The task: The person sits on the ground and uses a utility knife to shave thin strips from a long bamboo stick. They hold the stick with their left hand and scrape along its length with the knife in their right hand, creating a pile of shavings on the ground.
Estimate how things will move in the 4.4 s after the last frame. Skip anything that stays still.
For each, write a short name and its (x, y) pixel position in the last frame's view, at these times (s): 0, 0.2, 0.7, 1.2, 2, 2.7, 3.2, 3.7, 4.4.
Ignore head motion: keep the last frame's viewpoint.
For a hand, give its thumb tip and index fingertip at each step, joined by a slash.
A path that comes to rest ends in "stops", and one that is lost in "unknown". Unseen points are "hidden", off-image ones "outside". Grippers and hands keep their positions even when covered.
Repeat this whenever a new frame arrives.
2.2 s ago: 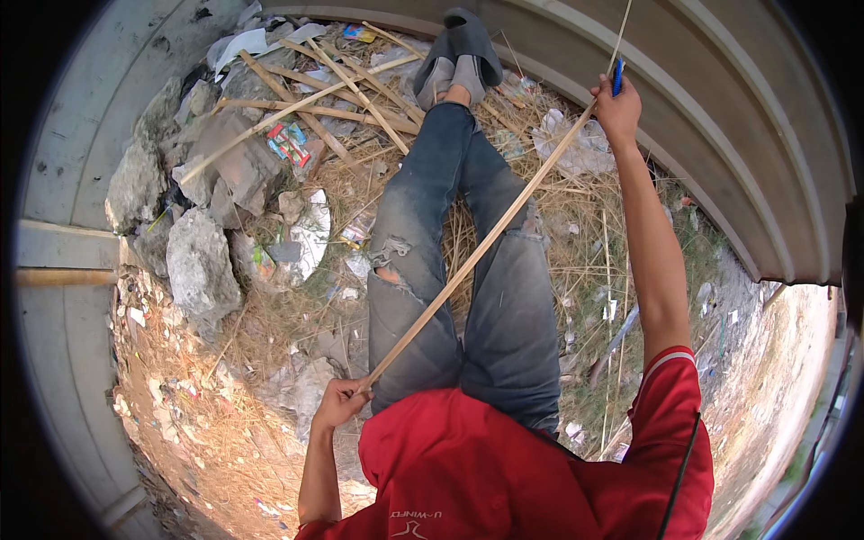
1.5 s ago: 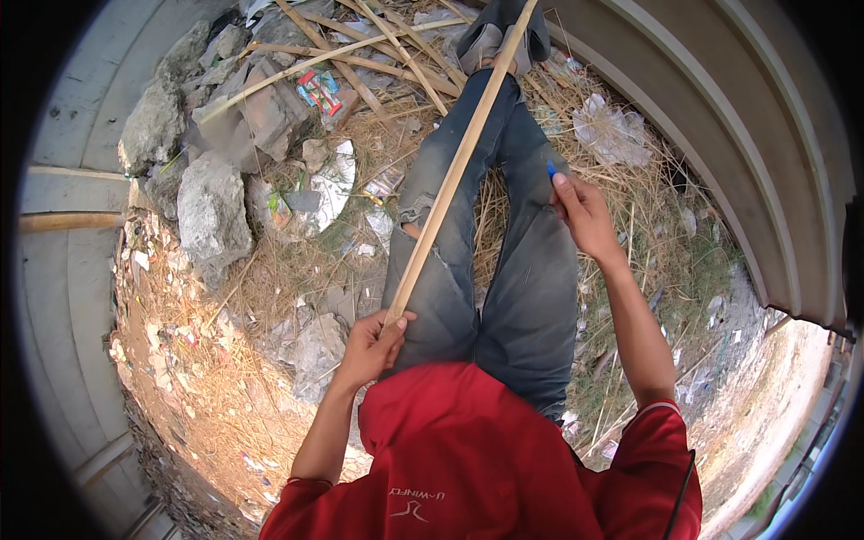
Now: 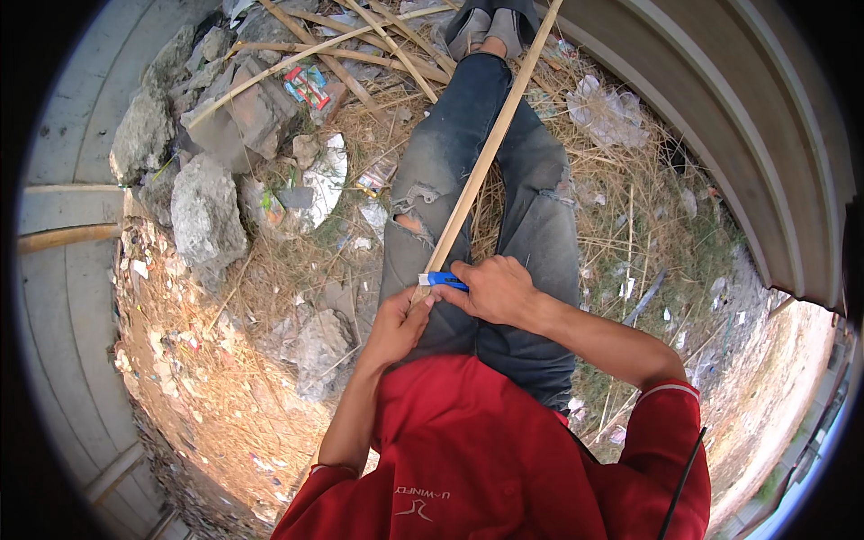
long bamboo stick: (490, 146) (495, 171) (466, 140) (488, 154) (531, 227) (480, 139) (478, 149) (467, 149) (486, 148)
blue utility knife: (441, 279) (550, 141) (449, 259) (500, 169) (669, 99) (451, 271) (510, 166) (449, 279) (525, 156)
left hand: (431, 297)/(438, 302) (421, 330)/(428, 334) (426, 281)/(436, 282) (433, 311)/(442, 315) (396, 378)/(404, 375) (429, 287)/(429, 270) (421, 301)/(418, 282) (421, 299)/(417, 280) (423, 313)/(419, 287)
right hand: (441, 290)/(466, 279) (543, 142)/(559, 160) (441, 272)/(466, 268) (484, 173)/(509, 188) (664, 90)/(668, 108) (445, 279)/(468, 280) (503, 167)/(521, 183) (446, 287)/(470, 283) (518, 157)/(534, 175)

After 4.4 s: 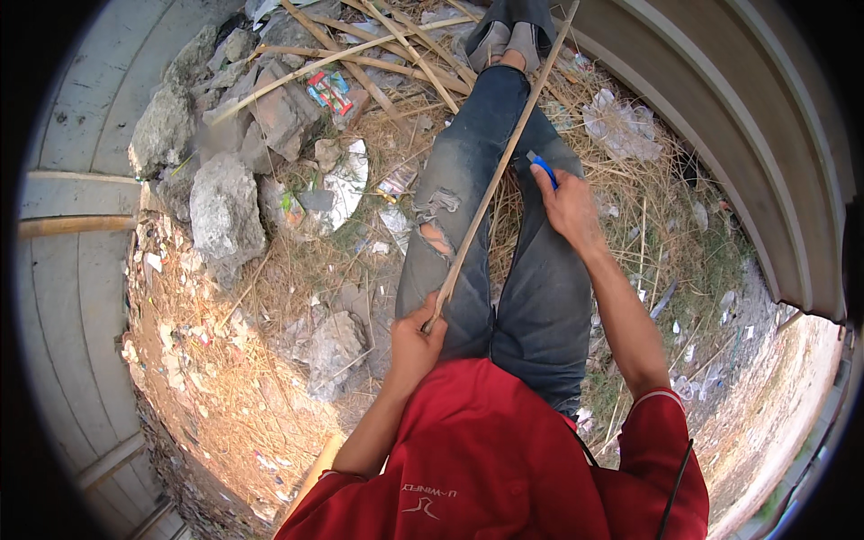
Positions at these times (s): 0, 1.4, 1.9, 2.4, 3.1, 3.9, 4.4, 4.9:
long bamboo stick: (505, 159) (500, 165) (526, 231) (507, 171) (345, 118) (486, 139) (491, 144) (518, 157)
blue utility knife: (541, 167) (542, 119) (663, 113) (722, 125) (593, 118) (468, 269) (447, 283) (575, 151)
left hand: (439, 317)/(436, 292) (429, 323)/(426, 302) (378, 377)/(385, 362) (381, 345)/(392, 327) (370, 277)/(375, 266) (433, 299)/(444, 287) (433, 298)/(443, 301) (434, 317)/(448, 308)
right hand: (535, 169)/(550, 187) (538, 116)/(557, 132) (657, 104)/(670, 123) (719, 117)/(708, 137) (589, 123)/(597, 148) (463, 284)/(485, 274) (446, 296)/(468, 287) (564, 151)/(577, 174)

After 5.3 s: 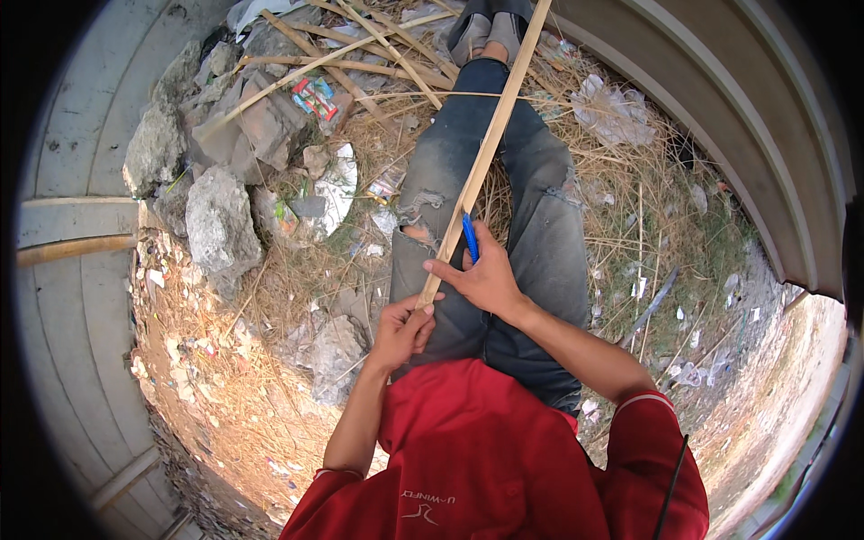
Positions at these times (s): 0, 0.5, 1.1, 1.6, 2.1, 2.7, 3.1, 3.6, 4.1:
long bamboo stick: (489, 146) (471, 142) (489, 150) (481, 146) (494, 154) (498, 154) (515, 179) (510, 159) (499, 174)
blue utility knife: (470, 236) (441, 285) (490, 204) (452, 289) (489, 204) (475, 250) (547, 150) (475, 253) (514, 181)
left hand: (429, 307)/(442, 296) (423, 299)/(428, 308) (425, 309)/(438, 303) (423, 304)/(434, 307) (425, 320)/(438, 313) (425, 320)/(438, 311) (424, 339)/(435, 333) (422, 327)/(436, 319) (417, 335)/(429, 332)
right hand: (430, 268)/(460, 247) (437, 300)/(455, 288) (485, 208)/(506, 215) (446, 297)/(470, 301) (485, 209)/(507, 215) (470, 260)/(495, 258) (539, 149)/(558, 163) (469, 263)/(495, 265) (505, 184)/(524, 193)

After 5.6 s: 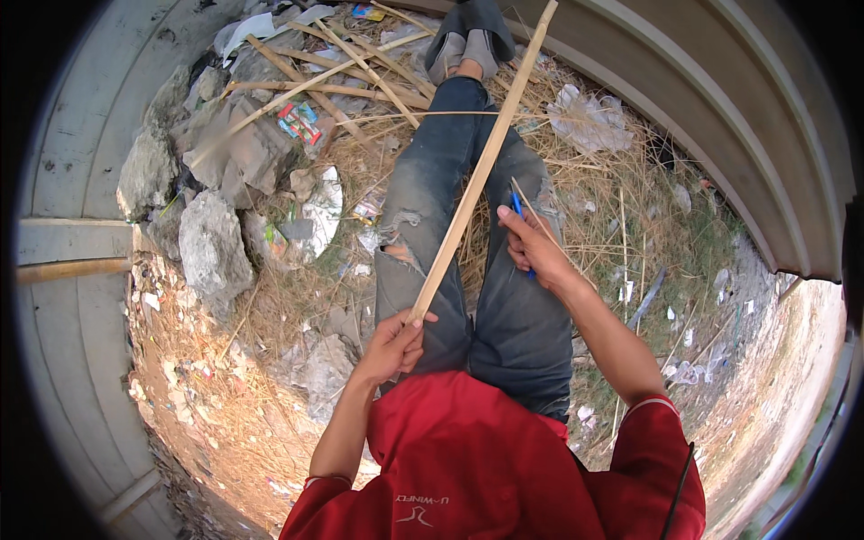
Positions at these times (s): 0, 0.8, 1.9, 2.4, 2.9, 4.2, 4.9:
long bamboo stick: (487, 159) (487, 161) (483, 165) (470, 164) (483, 170) (469, 168) (475, 172)
blue utility knife: (518, 209) (459, 252) (464, 248) (453, 288) (491, 232) (449, 309) (484, 249)
left hand: (418, 320)/(435, 322) (426, 318)/(439, 317) (423, 315)/(439, 313) (425, 311)/(432, 292) (428, 329)/(431, 308) (433, 324)/(425, 302) (427, 333)/(419, 308)
right hand: (501, 207)/(513, 232) (428, 283)/(450, 262) (431, 278)/(459, 272) (443, 298)/(464, 298) (483, 240)/(504, 246) (445, 315)/(469, 305) (477, 256)/(498, 261)

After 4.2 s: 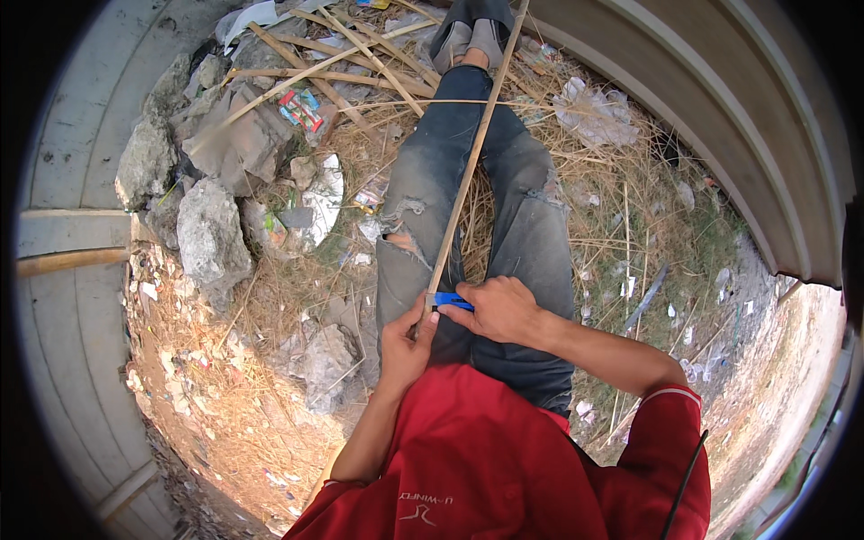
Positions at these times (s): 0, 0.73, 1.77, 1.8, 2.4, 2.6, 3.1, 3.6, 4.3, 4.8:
long bamboo stick: (474, 157) (480, 161) (502, 173) (499, 173) (557, 204) (561, 214) (503, 163) (517, 203) (533, 263) (506, 170)
blue utility knife: (451, 300) (488, 239) (507, 210) (496, 227) (585, 135) (580, 138) (490, 273) (581, 150) (703, 159) (633, 162)
left hand: (434, 315)/(426, 292) (428, 324)/(421, 299) (435, 337)/(429, 313) (435, 334)/(429, 310) (425, 370)/(423, 345) (433, 366)/(432, 339) (415, 343)/(411, 319) (402, 366)/(400, 343) (355, 393)/(356, 370) (405, 345)/(421, 332)
right hand: (447, 306)/(471, 296) (481, 246)/(502, 251) (497, 219)/(519, 226) (489, 235)/(512, 238) (579, 138)/(587, 161) (577, 140)/(586, 170) (482, 283)/(500, 278) (575, 147)/(582, 166) (704, 152)/(703, 169) (626, 159)/(648, 175)

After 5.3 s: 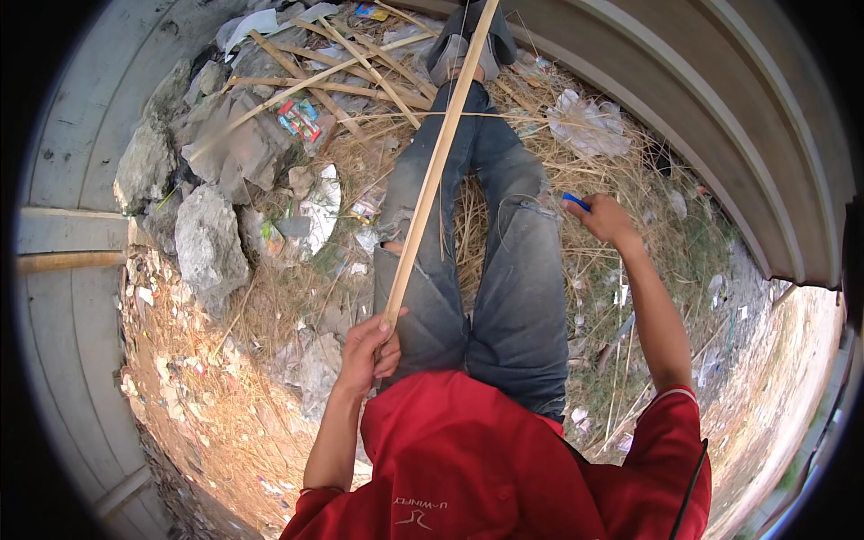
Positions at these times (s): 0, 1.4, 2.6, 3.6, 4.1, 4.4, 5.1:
long bamboo stick: (437, 162) (506, 199) (515, 237) (499, 173) (497, 156) (492, 156) (448, 168)
blue utility knife: (576, 202) (565, 152) (625, 132) (611, 159) (467, 279) (472, 241) (458, 304)
left hand: (385, 323)/(405, 310) (421, 368)/(425, 348) (387, 383)/(392, 364) (397, 339)/(401, 318) (436, 312)/(431, 290) (429, 309)/(423, 289) (421, 327)/(406, 299)
right hand: (564, 206)/(586, 216) (551, 151)/(567, 179) (615, 125)/(626, 146) (609, 164)/(617, 193) (459, 291)/(481, 293) (466, 252)/(492, 256) (453, 317)/(480, 316)

